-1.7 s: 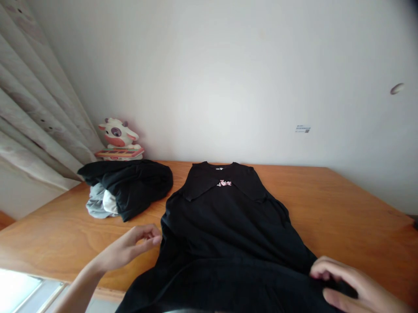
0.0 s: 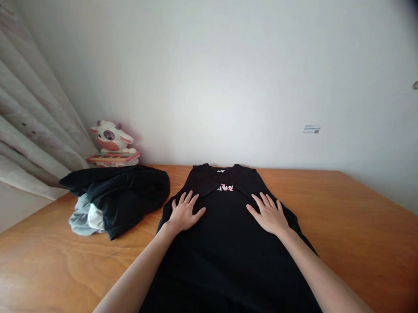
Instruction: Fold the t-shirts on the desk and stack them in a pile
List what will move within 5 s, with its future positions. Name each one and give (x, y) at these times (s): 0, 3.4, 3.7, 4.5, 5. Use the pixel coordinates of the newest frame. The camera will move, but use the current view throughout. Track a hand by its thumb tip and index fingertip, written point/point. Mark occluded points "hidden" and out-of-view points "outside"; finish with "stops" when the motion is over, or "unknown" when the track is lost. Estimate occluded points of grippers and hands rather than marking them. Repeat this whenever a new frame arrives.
black t-shirt with small pink chest print: (227, 237) (226, 258) (226, 246) stops
left hand: (204, 208)/(198, 195) outside (175, 237)/(178, 232) (198, 210)/(200, 201) (226, 200)/(220, 189)

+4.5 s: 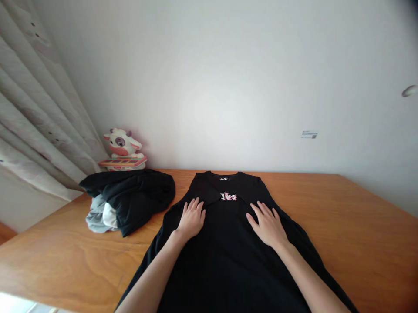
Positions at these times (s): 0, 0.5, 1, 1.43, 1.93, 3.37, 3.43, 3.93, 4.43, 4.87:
black t-shirt with small pink chest print: (229, 243) (229, 243) (230, 238) (231, 233) (229, 237) (233, 251) (233, 243) (231, 240) (230, 236) (232, 254)
left hand: (202, 210)/(204, 202) (228, 201)/(223, 191) unknown
right hand: (250, 213)/(252, 203) (248, 215)/(250, 205) (249, 213)/(250, 205) (249, 214)/(251, 205) (249, 214)/(250, 204) (346, 234)/(319, 224) (336, 235)/(315, 227) unknown

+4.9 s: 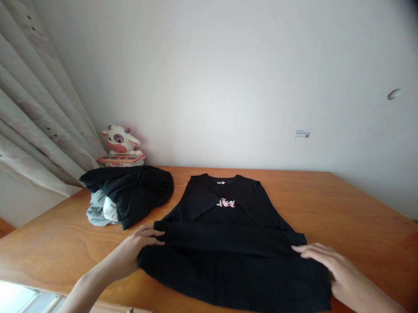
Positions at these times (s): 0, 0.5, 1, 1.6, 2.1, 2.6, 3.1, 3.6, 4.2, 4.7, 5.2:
black t-shirt with small pink chest print: (229, 243) (228, 234) (228, 234) (227, 238) (224, 243) (227, 239) (229, 232) (233, 233) (230, 234) (230, 234) (228, 237)
left hand: (150, 255)/(164, 246) (167, 186)/(168, 187) (158, 243)/(142, 246) (146, 257)/(134, 256) (172, 206)/(165, 202) (181, 181)/(177, 181) (180, 177)/(173, 173) (185, 183)/(181, 173) (222, 195)/(219, 189) (194, 195)/(190, 187) (193, 200)/(188, 192)
right hand: (322, 278)/(299, 262) (294, 211)/(293, 216) (320, 266)/(325, 269) unknown

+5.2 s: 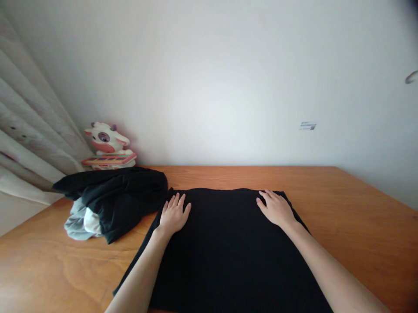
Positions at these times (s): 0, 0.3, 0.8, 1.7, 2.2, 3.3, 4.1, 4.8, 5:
black t-shirt with small pink chest print: (229, 245) (227, 244) (228, 249) (230, 248) (230, 248) (230, 248) (223, 252) (302, 234) (332, 235)
left hand: (188, 205)/(183, 195) (207, 193)/(203, 192) (213, 200)/(211, 207) (198, 186)/(194, 195) (184, 186)/(180, 192) (204, 191)/(199, 203) (225, 259)/(210, 239) (228, 218)/(228, 213) (228, 221)/(230, 221)
right hand: (260, 199)/(261, 193) (233, 194)/(232, 191) (227, 203)/(227, 205) (236, 197)/(241, 208) (278, 183)/(275, 192) (271, 184)/(265, 194) (249, 266)/(238, 233) (291, 219)/(300, 210) (313, 217)/(325, 212)

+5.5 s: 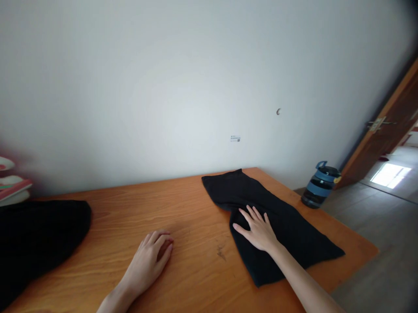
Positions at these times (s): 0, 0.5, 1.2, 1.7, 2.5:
black t-shirt with small pink chest print: (265, 219) (283, 222) (281, 212) (278, 215) (278, 215)
left hand: (170, 243)/(173, 243) (171, 244)/(173, 242) (171, 244)/(174, 243) (170, 245)/(173, 244) (101, 222)/(104, 219)
right hand: (234, 224)/(240, 209) (254, 225)/(255, 215) (235, 198)/(240, 191) (237, 202)/(239, 195) (183, 219)/(190, 227)

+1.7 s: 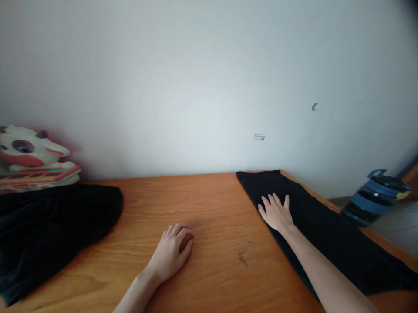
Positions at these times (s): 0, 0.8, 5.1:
black t-shirt with white stripes and red logo: (51, 210) (51, 210) (177, 245)
left hand: (191, 239)/(194, 239) (132, 208)/(135, 206) unknown
right hand: (260, 205)/(262, 198) (204, 215)/(210, 224) (194, 232)/(194, 220)

